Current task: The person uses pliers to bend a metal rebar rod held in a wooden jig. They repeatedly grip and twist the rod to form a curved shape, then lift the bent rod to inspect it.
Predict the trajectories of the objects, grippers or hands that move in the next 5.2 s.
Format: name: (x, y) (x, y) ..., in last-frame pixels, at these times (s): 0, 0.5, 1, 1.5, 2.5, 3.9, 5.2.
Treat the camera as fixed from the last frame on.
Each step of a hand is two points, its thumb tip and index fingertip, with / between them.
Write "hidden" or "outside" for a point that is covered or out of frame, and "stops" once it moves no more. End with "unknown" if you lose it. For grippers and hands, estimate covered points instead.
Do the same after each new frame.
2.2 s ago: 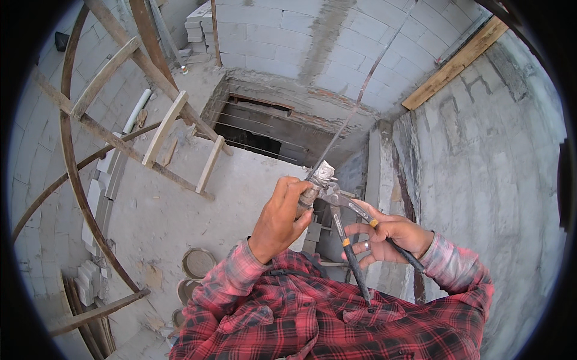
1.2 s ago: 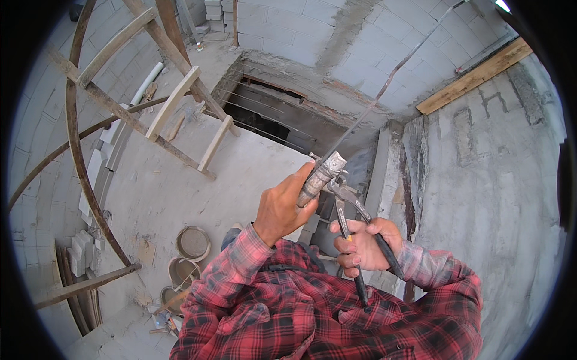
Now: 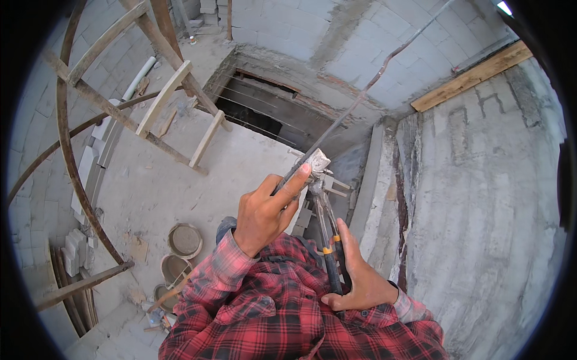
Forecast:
pliers with black and yellow handles: (327, 225) (336, 210) (334, 211) (332, 210) (302, 186) (264, 187) (278, 259)
wooden pole with wired-on rebar hook: (308, 171) (304, 163) (301, 158) (304, 160) (264, 144) (229, 147) (221, 216)
left hand: (292, 199)/(306, 165) (287, 191)/(300, 157) (282, 187)/(294, 152) (285, 188)/(299, 154) (254, 178)/(257, 136) (230, 177)/(223, 134) (217, 241)/(209, 214)
right hand: (322, 295)/(337, 222) (355, 265)/(336, 241) (355, 259)/(332, 230) (351, 255)/(339, 205) (349, 240)/(292, 202) (313, 240)/(242, 216) (294, 318)/(290, 265)

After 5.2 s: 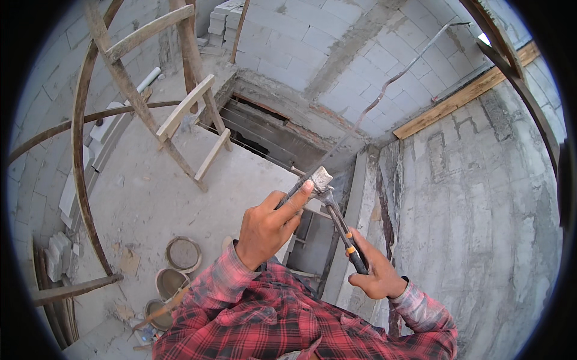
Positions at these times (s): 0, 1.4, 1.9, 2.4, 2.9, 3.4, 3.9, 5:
pliers with black and yellow handles: (341, 227) (327, 220) (321, 212) (372, 152) (320, 212) (326, 204) (320, 205) (319, 210)
wooden pole with wired-on rebar hook: (311, 187) (302, 180) (289, 174) (283, 174) (280, 168) (287, 171) stops
left hand: (295, 214)/(309, 182) (286, 213)/(298, 176) (276, 199)/(279, 155) (278, 204)/(275, 163) (273, 191)/(269, 151) (280, 194)/(277, 155) (278, 196)/(274, 157) (279, 202)/(276, 163)
right hand: (354, 277)/(352, 229) (379, 269)/(312, 260) (360, 269)/(310, 234) (349, 172)/(351, 143) (333, 242)/(317, 217) (344, 238)/(324, 211) (345, 248)/(304, 230) (350, 238)/(299, 242)

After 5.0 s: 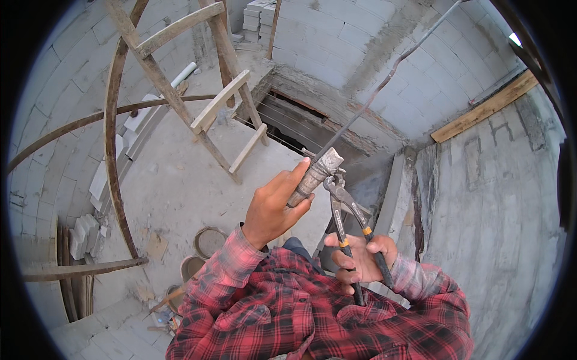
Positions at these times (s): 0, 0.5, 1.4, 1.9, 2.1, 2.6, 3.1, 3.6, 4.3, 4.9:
pliers with black and yellow handles: (348, 211) (358, 225) (373, 221) (369, 224) (365, 219) (358, 230) (406, 116) (421, 89) (423, 85) (418, 84)
wooden pole with wired-on rebar hook: (318, 173) (332, 185) (339, 188) (336, 185) (335, 180) (314, 160) (323, 178) (323, 186) (307, 173) (302, 167)
left hand: (308, 199)/(306, 159) (319, 211)/(320, 170) (324, 210)/(323, 172) (322, 207)/(321, 172) (322, 204)/(320, 169) (303, 183)/(302, 148) (307, 207)/(323, 191) (299, 234)/(302, 197) (279, 227)/(287, 202) (274, 219)/(280, 201)
right hand: (376, 243)/(324, 243) (349, 301)/(377, 233) (376, 261)/(388, 222) (374, 268)/(366, 235) (372, 264)/(365, 228) (368, 260)/(357, 238) (413, 114)/(406, 104) (415, 85)/(410, 74) (413, 77)/(413, 75) (408, 75)/(410, 73)

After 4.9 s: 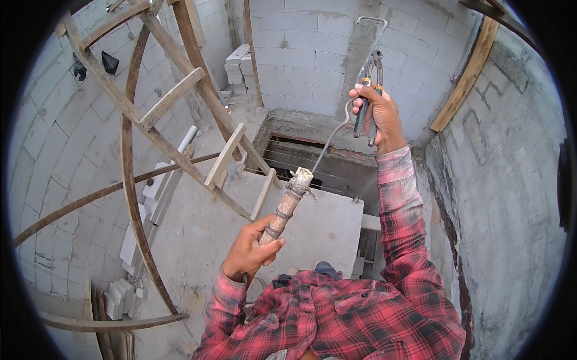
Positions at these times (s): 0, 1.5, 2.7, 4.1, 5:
pliers with black and yellow handles: (371, 88) (332, 228) (345, 218) (344, 225) (342, 223)
wooden pole with wired-on rebar hook: (295, 192) (314, 187) (320, 189) stops
left hand: (284, 241)/(287, 225) (304, 215)/(294, 198) (307, 222)/(300, 199) stops
right hand: (359, 85)/(362, 82) (343, 252)/(331, 220) (368, 238)/(342, 215) (352, 246)/(335, 245) (350, 234)/(336, 233)

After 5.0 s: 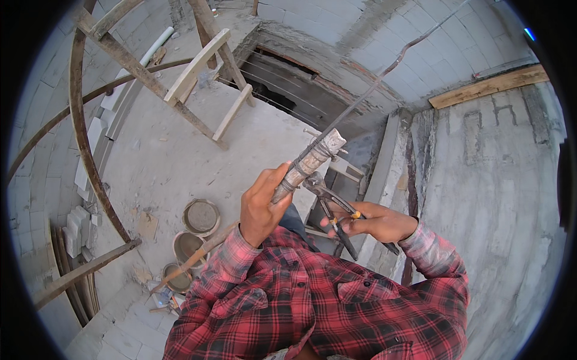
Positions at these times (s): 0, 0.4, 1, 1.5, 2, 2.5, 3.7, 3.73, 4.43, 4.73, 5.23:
pliers with black and yellow handles: (336, 205) (335, 211) (331, 221) (336, 227) (325, 235) (330, 211) (340, 219) (340, 221) (325, 219) (328, 224) (346, 218)
wooden pole with wired-on rebar hook: (318, 155) (322, 160) (322, 168) (306, 146) (316, 153) (317, 155) (324, 167) (324, 170) (318, 157) (320, 154) (334, 168)
left hand: (289, 192)/(288, 161) (291, 199)/(289, 167) (291, 207)/(289, 175) (281, 189)/(271, 161) (285, 200)/(272, 173) (285, 202)/(273, 174) (286, 211)/(282, 182) (286, 213)/(282, 184) (279, 206)/(273, 172) (282, 203)/(278, 170) (289, 214)/(287, 184)
right hand: (344, 225)/(325, 214) (340, 239)/(315, 233) (342, 248)/(311, 247) (338, 253)/(323, 226) (335, 276)/(325, 255) (345, 256)/(335, 233) (352, 255)/(339, 234) (353, 258)/(338, 239) (365, 247)/(338, 265) (339, 275)/(320, 246) (361, 243)/(370, 214)

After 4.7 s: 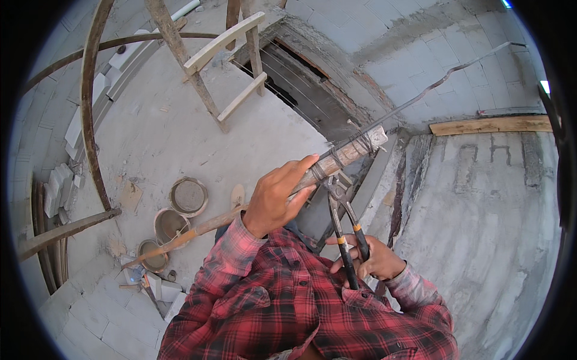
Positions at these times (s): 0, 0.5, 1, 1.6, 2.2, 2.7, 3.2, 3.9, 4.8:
pliers with black and yellow handles: (345, 218) (357, 216) (356, 219) (349, 227) (304, 249) (335, 243) (453, 180) (485, 112) (483, 119)
wooden pole with wired-on rebar hook: (357, 148) (369, 164) (366, 163) (368, 170) (303, 114) (323, 136) (328, 169) (370, 197) (370, 199)
left hand: (308, 189)/(314, 155) (314, 202)/(322, 171) (308, 202)/(315, 170) (312, 207)/(321, 176) (291, 172)/(276, 136) (312, 164)/(308, 155) (317, 207)/(312, 181) (325, 216)/(319, 193) (335, 234)/(339, 195)
right hand: (353, 268)/(331, 239) (366, 243)/(381, 215) (360, 254)/(363, 237) (357, 267)/(345, 251) (311, 273)/(304, 253) (336, 268)/(335, 258) (435, 195)/(443, 180) (486, 101)/(483, 93) (484, 109)/(484, 100)

